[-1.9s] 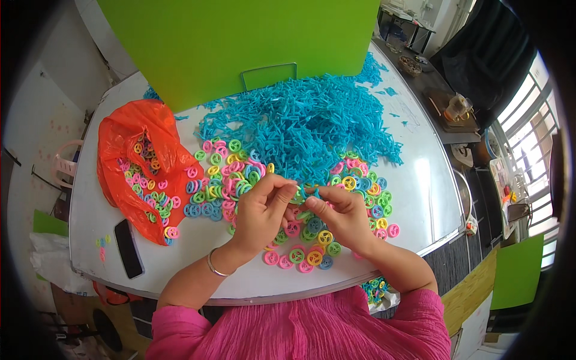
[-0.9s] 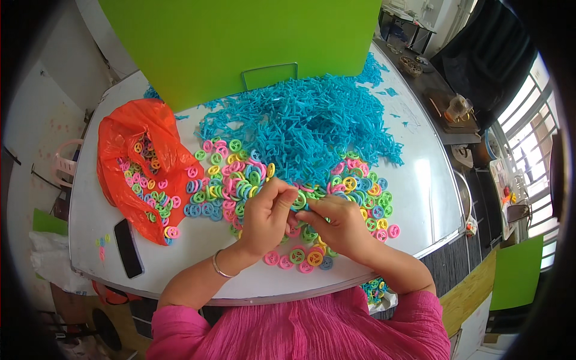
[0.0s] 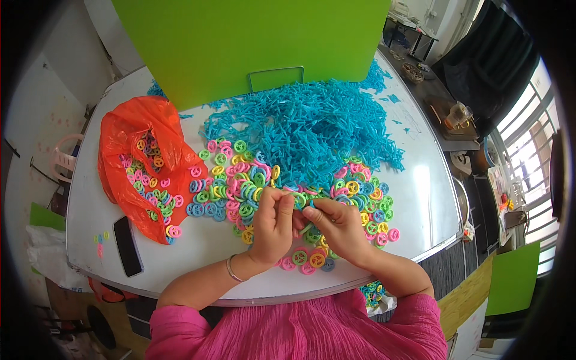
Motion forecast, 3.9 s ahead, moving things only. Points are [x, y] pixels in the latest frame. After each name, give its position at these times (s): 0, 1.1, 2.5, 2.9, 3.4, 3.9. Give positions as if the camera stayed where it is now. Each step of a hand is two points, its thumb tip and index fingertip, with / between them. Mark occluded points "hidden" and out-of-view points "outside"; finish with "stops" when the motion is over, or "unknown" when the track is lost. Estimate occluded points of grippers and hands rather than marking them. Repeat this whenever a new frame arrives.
blue toy bike frame with green wheel: [311, 205] hidden [317, 197] [323, 204] hidden hidden
left hand: [291, 198]/[290, 203] [298, 198]/[294, 205] [296, 189]/[301, 186] [283, 177]/[284, 171] [273, 203]/[274, 191] [285, 183]/[281, 176]
right hand: [305, 217]/[305, 211] [309, 211]/[311, 203] [322, 202]/[327, 178] [334, 210]/[333, 199] [395, 303]/[376, 293] [324, 186]/[316, 175]

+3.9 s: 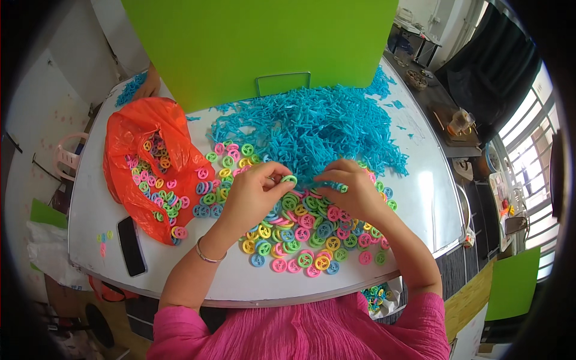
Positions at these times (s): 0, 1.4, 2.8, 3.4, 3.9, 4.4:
green plastic wheel: [289, 181] [309, 188] [313, 187] [311, 190] [312, 198] [318, 197]
blue plastic toy bike frame: [329, 185] [319, 194] [323, 193] [324, 187] [321, 188] [328, 195]
left hand: [291, 187]/[286, 179] [306, 192]/[304, 192] [303, 188]/[304, 188] [300, 187]/[301, 189] [305, 193]/[306, 195] [307, 199]/[307, 199]
right hand: [328, 190]/[321, 179] [314, 203]/[317, 188] [321, 201]/[324, 186] [327, 202]/[319, 196] [326, 201]/[320, 194] [337, 207]/[323, 203]

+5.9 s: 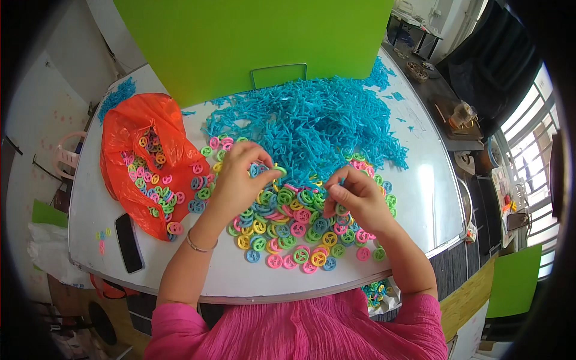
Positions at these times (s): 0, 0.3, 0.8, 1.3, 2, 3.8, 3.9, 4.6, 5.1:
blue plastic toy bike frame: [338, 184] [330, 195] hidden hidden hidden hidden hidden [319, 194] [334, 205]
green plastic wheel: [279, 170] [315, 198] [324, 207] [315, 194] [308, 199] [311, 200] [313, 199] [311, 202] [316, 195]
left hand: [274, 175]/[267, 166] [308, 191]/[311, 192] [310, 196]/[311, 197] [304, 187]/[310, 187] [301, 191]/[301, 195] [304, 193]/[298, 209] [305, 193]/[301, 210] [307, 196]/[305, 210] [301, 185]/[304, 201]
right hand: [334, 188]/[327, 184] [322, 202]/[321, 195] [325, 192]/[326, 191] [326, 190]/[326, 190] [321, 199]/[321, 197] [320, 203]/[320, 194] [321, 202]/[322, 193] [321, 199]/[321, 195] [327, 189]/[325, 185]

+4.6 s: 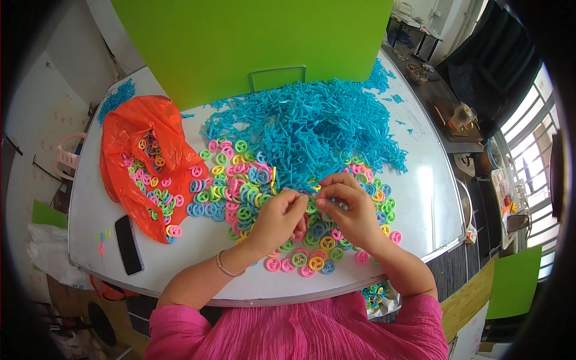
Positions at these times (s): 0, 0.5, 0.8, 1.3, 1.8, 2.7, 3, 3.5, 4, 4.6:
blue plastic toy bike frame: [318, 197] [333, 209] [333, 211] [329, 217] [334, 210] hidden hidden hidden hidden hidden
blue plastic toy bike frame: hidden hidden hidden hidden hidden hidden [322, 179] [317, 195] [326, 189] [323, 189]
left hand: [306, 199]/[305, 213] [300, 188]/[303, 204] [307, 193]/[310, 195] [315, 204]/[308, 203] [294, 181]/[295, 181] [295, 210]/[296, 201] [298, 202]/[297, 194] [298, 182]/[301, 182] [296, 184]/[301, 185] [300, 193]/[305, 195]
right hand: [320, 203]/[320, 199] [326, 193]/[325, 189] [326, 192]/[324, 190] [322, 194]/[318, 187] [337, 189]/[336, 179] [318, 203]/[314, 186] [322, 195]/[319, 172] [329, 185]/[319, 179] [327, 191]/[320, 188] [321, 194]/[319, 193]

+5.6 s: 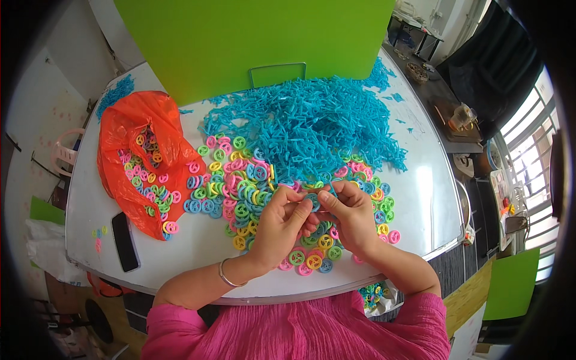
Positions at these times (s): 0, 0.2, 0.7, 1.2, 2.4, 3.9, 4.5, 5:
light blue plastic wheel: hidden hidden hidden hidden [258, 173] [309, 195] [311, 196] [315, 201]
left hand: [309, 204]/[304, 203] [312, 207]/[305, 204] [299, 195]/[311, 192] [296, 199]/[311, 193] [258, 177]/[256, 160] [301, 194]/[307, 187] [298, 194]/[305, 186] [287, 177]/[287, 157]
right hand: [324, 194]/[322, 192] [326, 193]/[324, 190] [321, 195]/[318, 192] [321, 198]/[315, 192] [337, 202]/[338, 187] [316, 208]/[315, 189] [321, 207]/[319, 185] [334, 201]/[325, 189]

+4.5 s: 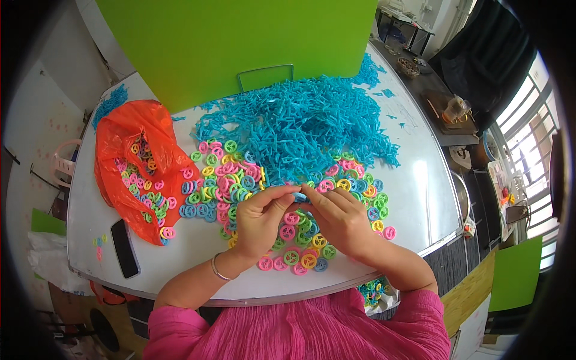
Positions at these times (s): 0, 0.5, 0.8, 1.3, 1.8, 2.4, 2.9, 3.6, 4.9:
blue plastic toy bike frame: hidden hidden hidden hidden hidden [294, 193] [321, 177] [296, 205] [306, 193]
left hand: [288, 195]/[294, 186] [275, 179]/[275, 158] [283, 196]/[285, 174] [246, 192]/[240, 183] [263, 199]/[258, 194] [292, 213]/[288, 207] [274, 211]/[269, 201] [275, 196]/[284, 200] [277, 200]/[286, 205]
right hand: [312, 207]/[308, 184] [324, 199]/[314, 188] [329, 215]/[322, 200] [378, 294]/[364, 277] [299, 168]/[295, 158] [310, 185]/[301, 184] [326, 183]/[325, 180] [305, 199]/[297, 199] [311, 199]/[310, 193]

